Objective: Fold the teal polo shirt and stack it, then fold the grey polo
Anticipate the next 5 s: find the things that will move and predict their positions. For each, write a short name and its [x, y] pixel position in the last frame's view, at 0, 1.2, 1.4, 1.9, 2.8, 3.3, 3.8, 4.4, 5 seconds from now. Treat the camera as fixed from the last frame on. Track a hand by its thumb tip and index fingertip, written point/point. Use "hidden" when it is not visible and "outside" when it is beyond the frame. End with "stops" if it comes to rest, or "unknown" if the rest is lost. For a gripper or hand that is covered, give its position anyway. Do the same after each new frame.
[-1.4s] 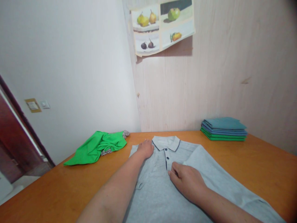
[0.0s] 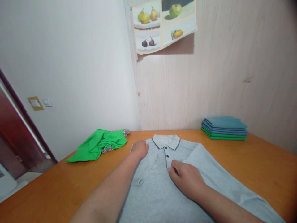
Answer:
grey polo shirt: [165, 189] [167, 191] [167, 192] [174, 189] [177, 187] [176, 187] [181, 192] [177, 194] [171, 181]
left hand: [148, 144]/[145, 145] [170, 148]/[165, 142] [170, 148]/[165, 142] [171, 148]/[166, 142] [172, 148]/[166, 141] [172, 147]/[166, 141] [171, 147]/[166, 141] [169, 148]/[164, 142] [168, 152]/[162, 144]
right hand: [171, 169]/[175, 174] [171, 169]/[174, 173] [172, 165]/[175, 170] [183, 161]/[190, 152] [182, 147]/[186, 141] [180, 147]/[185, 140] unknown

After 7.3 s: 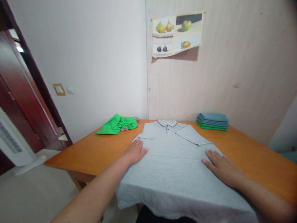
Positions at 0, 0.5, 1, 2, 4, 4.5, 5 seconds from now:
grey polo shirt: [171, 164] [172, 167] [174, 167] [176, 170] [176, 188] [177, 208] [180, 168]
left hand: [148, 150]/[143, 144] [149, 158]/[146, 149] [167, 171]/[164, 158] [169, 180]/[168, 165] outside/[106, 189] outside/[52, 206] [98, 160]/[100, 139]

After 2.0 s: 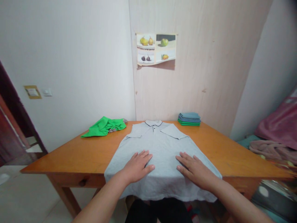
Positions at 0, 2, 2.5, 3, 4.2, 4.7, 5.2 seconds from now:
grey polo shirt: [160, 160] [160, 172] [158, 182] [160, 153] [156, 144] stops
left hand: [154, 167]/[153, 156] [91, 208]/[97, 182] [42, 207]/[50, 190] [92, 149]/[93, 134] [129, 122]/[128, 122] [130, 117]/[129, 117] [130, 118]/[131, 119]

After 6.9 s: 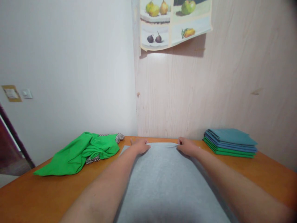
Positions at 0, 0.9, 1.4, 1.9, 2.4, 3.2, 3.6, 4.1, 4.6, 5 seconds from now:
grey polo shirt: [167, 183] [170, 185] [173, 188] [171, 190] [172, 191] [170, 189] [170, 194] [167, 193] [163, 195] [164, 196]
left hand: [150, 147]/[147, 146] [159, 155]/[157, 148] [159, 154]/[156, 147] [153, 183]/[148, 168] [166, 203]/[157, 180] [167, 220]/[159, 190] [124, 218]/[122, 190] [121, 217]/[119, 190] outside outside
right hand: [180, 148]/[179, 147] [178, 154]/[181, 148] [187, 153]/[190, 149] [194, 181]/[194, 168] [192, 197]/[192, 177] outside/[230, 199] outside/[228, 200] outside/[244, 203] outside outside

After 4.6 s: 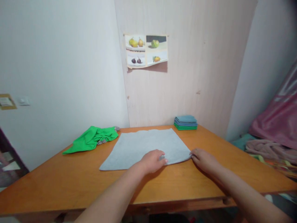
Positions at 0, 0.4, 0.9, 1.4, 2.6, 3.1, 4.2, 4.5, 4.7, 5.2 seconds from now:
grey polo shirt: [146, 147] [147, 148] [152, 145] [161, 146] [151, 140] [146, 135] [152, 156] [150, 155] [149, 155] [149, 152]
left hand: [167, 161]/[165, 156] [188, 159]/[186, 155] [181, 122]/[180, 124] [156, 96]/[156, 94] [118, 105]/[117, 105] [113, 136]/[112, 136] [102, 168]/[98, 162] [132, 177]/[136, 176] [148, 183]/[153, 176] [149, 161]/[150, 165]
right hand: [193, 156]/[190, 157] [193, 153]/[191, 156] [174, 159]/[177, 151] [152, 186]/[165, 156] [182, 117]/[180, 117] [184, 136]/[180, 135] [207, 155]/[206, 156] [202, 170]/[198, 165] [196, 172]/[194, 171] [185, 165]/[183, 158]

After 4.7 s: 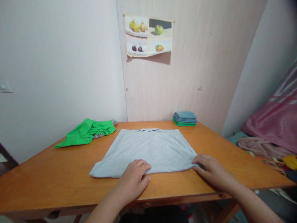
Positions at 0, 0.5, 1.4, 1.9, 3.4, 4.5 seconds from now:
grey polo shirt: [149, 151] [149, 147] [151, 151] [152, 156] [151, 162] [149, 161]
left hand: [149, 178]/[153, 172] [149, 157]/[150, 161] [152, 176]/[156, 177] [147, 175]/[150, 175] [126, 170]/[126, 160] [121, 142]/[122, 141]
right hand: [196, 168]/[194, 167] [186, 161]/[183, 154] [207, 169]/[203, 171] [184, 165]/[182, 154] [166, 159]/[167, 150] [149, 154]/[150, 146]

